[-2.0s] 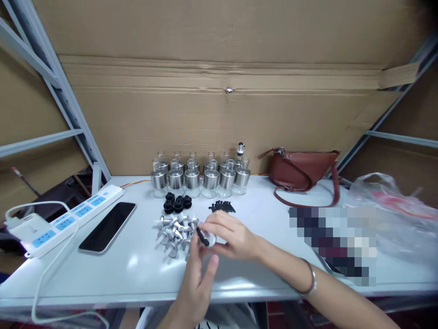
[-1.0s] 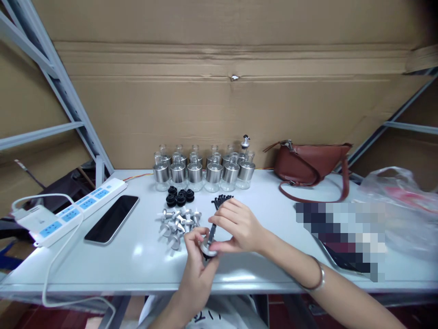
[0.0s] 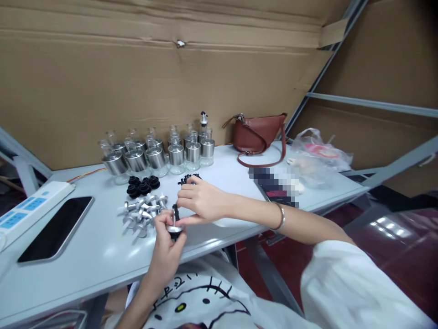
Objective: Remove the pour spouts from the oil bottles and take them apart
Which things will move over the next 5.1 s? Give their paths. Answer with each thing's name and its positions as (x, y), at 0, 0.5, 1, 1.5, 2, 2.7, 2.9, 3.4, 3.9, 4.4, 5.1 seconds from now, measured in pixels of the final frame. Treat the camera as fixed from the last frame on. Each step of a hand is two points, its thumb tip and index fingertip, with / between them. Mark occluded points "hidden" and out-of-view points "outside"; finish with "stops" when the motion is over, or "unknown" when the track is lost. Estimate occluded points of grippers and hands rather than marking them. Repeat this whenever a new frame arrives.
silver metal pour spout: (174, 227) (180, 237) (176, 220) (187, 221) (179, 222) (175, 218) (182, 219) (163, 223) (165, 223) (166, 222) (164, 216)
black spout flip lid: (176, 213) (184, 193) (190, 178) (203, 179) (200, 176) hidden hidden hidden hidden hidden hidden
small black spout tip insert: hidden hidden (173, 207) (183, 206) (180, 206) (174, 204) (179, 196) (189, 181) (200, 194) (200, 196) hidden
black ribbed rubber stopper: (174, 235) (178, 243) (178, 229) (187, 229) (179, 229) (176, 225) (182, 228) (167, 227) (169, 227) (170, 227) (158, 222)
left hand: (181, 228)/(169, 226) (184, 234)/(183, 237) (182, 227)/(178, 222) (189, 230)/(188, 223) (179, 225)/(175, 222) (174, 225)/(175, 220) (181, 225)/(182, 222) (169, 228)/(159, 232) (168, 227)/(158, 231) (169, 226)/(160, 230) (164, 223)/(154, 218)
right hand: (173, 227)/(184, 208) (177, 215)/(183, 212) (187, 181)/(193, 181) (209, 178)/(204, 181) (197, 173)/(195, 176) (171, 199)/(185, 209) (172, 199)/(188, 211) (188, 180)/(189, 181) (205, 190)/(201, 196) (204, 193)/(200, 193) (175, 217)/(171, 208)

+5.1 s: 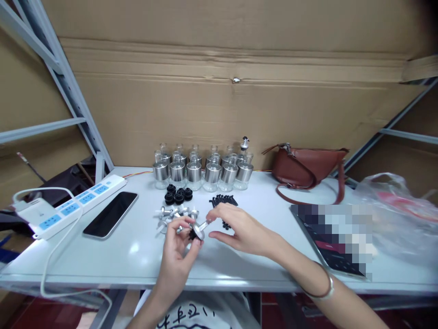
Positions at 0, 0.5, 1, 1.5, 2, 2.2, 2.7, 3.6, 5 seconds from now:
silver metal pour spout: (199, 230) (208, 251) (199, 271) (208, 269) (201, 276) (203, 278) (231, 237) (212, 203) (200, 223)
black ribbed rubber stopper: (193, 235) (198, 250) (190, 270) (199, 267) (192, 275) (191, 275) (162, 186) (170, 190) (170, 191)
left hand: (199, 238)/(189, 230) (198, 250)/(203, 246) (183, 264)/(189, 265) (197, 273)/(198, 269) (191, 266)/(188, 274) (170, 257)/(169, 269) (163, 191)/(162, 187) (168, 192)/(170, 190) (181, 196)/(179, 169)
right hand: (210, 236)/(207, 225) (206, 251)/(222, 268) (205, 264)/(216, 289) (212, 258)/(224, 289) (204, 282)/(217, 300) (214, 287)/(221, 296) (242, 235)/(226, 226) (217, 206)/(211, 203) (205, 237)/(202, 232)

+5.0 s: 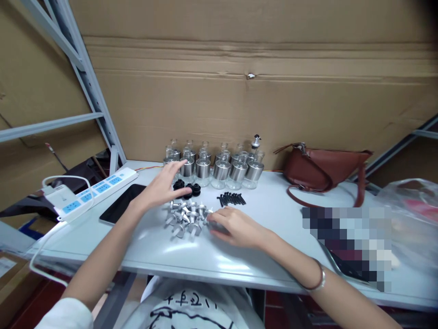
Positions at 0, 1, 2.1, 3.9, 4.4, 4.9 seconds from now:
glass oil bottle with steel sleeve: (252, 161) (252, 161) (275, 156) (233, 271) (227, 271) (232, 262)
silver metal pour spout: (256, 142) (256, 142) (291, 133) (242, 220) (231, 208) (235, 205)
black spout flip lid: (257, 136) (257, 136) (293, 125) (241, 202) (232, 191) (233, 187)
black ribbed rubber stopper: hidden hidden hidden (238, 237) (230, 223) (238, 217)
left hand: (190, 189)/(189, 163) (203, 233)/(208, 210) (208, 212)/(212, 200) (233, 327)/(247, 302) (208, 315)/(250, 296) (252, 303)/(242, 242)
right hand: (213, 231)/(209, 226) (223, 203)/(220, 201) (285, 134)/(287, 132) (243, 231)/(230, 226) (240, 206)/(222, 211) (249, 198)/(227, 209)

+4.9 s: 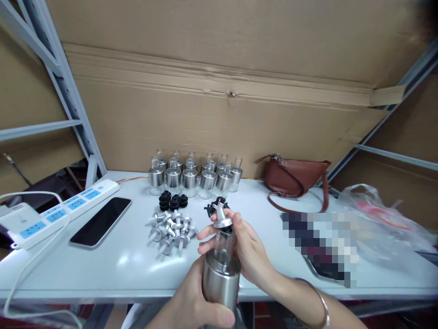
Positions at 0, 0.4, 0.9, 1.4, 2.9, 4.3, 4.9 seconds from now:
glass oil bottle with steel sleeve: (221, 279) (221, 279) (220, 277) (226, 275) (235, 173) stops
silver metal pour spout: (222, 220) (221, 217) (259, 228) (257, 242) (229, 189) (201, 245) (206, 255)
black spout flip lid: (220, 202) (217, 201) (274, 213) (265, 233) hidden (208, 238) (211, 242)
black ribbed rubber stopper: (225, 230) (226, 227) (253, 236) hidden hidden (196, 256) (203, 265)
left hand: (241, 322)/(230, 255) (241, 322)/(233, 265) (235, 322)/(227, 268) (243, 320)/(225, 252) (209, 250)/(201, 231) (205, 251)/(206, 256) (213, 263)/(213, 266)
right hand: (235, 211)/(214, 222) (232, 204)/(215, 219) (272, 233)/(246, 219) (272, 255)/(242, 229) (224, 191)/(225, 192) (210, 258)/(204, 228) (217, 249)/(206, 237)

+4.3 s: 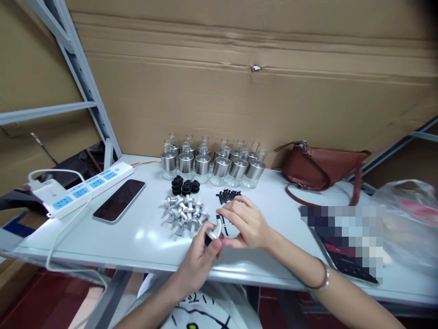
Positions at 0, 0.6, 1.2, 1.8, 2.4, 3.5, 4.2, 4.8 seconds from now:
silver metal pour spout: (216, 230) (221, 241) (231, 255) (204, 241) (197, 237) (196, 240) (196, 239) (203, 240)
black spout flip lid: (223, 224) (228, 228) (241, 225) (227, 188) (230, 187) (239, 193) (245, 197) (240, 197)
small black spout tip insert: hidden (222, 223) (235, 237) (207, 249) (204, 235) (202, 244) (203, 241) (210, 236)
black ribbed rubber stopper: (208, 239) (216, 249) (224, 263) hidden hidden hidden hidden hidden
left hand: (218, 236)/(218, 240) (227, 249)/(225, 251) (239, 265)/(232, 257) (207, 252)/(216, 237) (202, 243)/(202, 233) (208, 250)/(203, 239) (211, 249)/(203, 234) (209, 254)/(205, 237)
right hand: (223, 244)/(217, 214) (231, 236)/(219, 223) (248, 237)/(229, 231) (235, 195)/(226, 190) (236, 190)/(229, 186) (242, 190)/(244, 194) (252, 200)/(247, 202) (212, 238)/(212, 245)

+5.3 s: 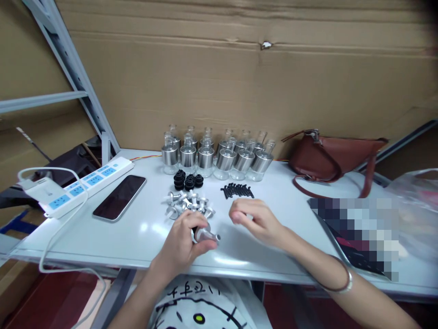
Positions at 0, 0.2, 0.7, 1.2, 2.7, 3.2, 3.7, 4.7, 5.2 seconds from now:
silver metal pour spout: (205, 235) (211, 232) (214, 232) (213, 231) (282, 270) (240, 251) (228, 235) (213, 226) (213, 226)
small black spout tip insert: (233, 203) (237, 193) (242, 202) (243, 207) hidden hidden hidden hidden hidden
black ribbed rubber stopper: (194, 236) hidden hidden hidden hidden (189, 174) (192, 177) hidden hidden
left hand: (217, 248)/(208, 227) (216, 240)/(209, 230) (214, 235)/(218, 228) (214, 239)/(217, 223) unknown
right hand: (232, 212)/(234, 227) (238, 194)/(234, 194) (244, 199)/(241, 205) (250, 203)/(242, 209) (289, 262)/(272, 284) (246, 245)/(242, 248) (236, 250)/(230, 244) (224, 263)/(213, 239) (236, 258)/(226, 237)

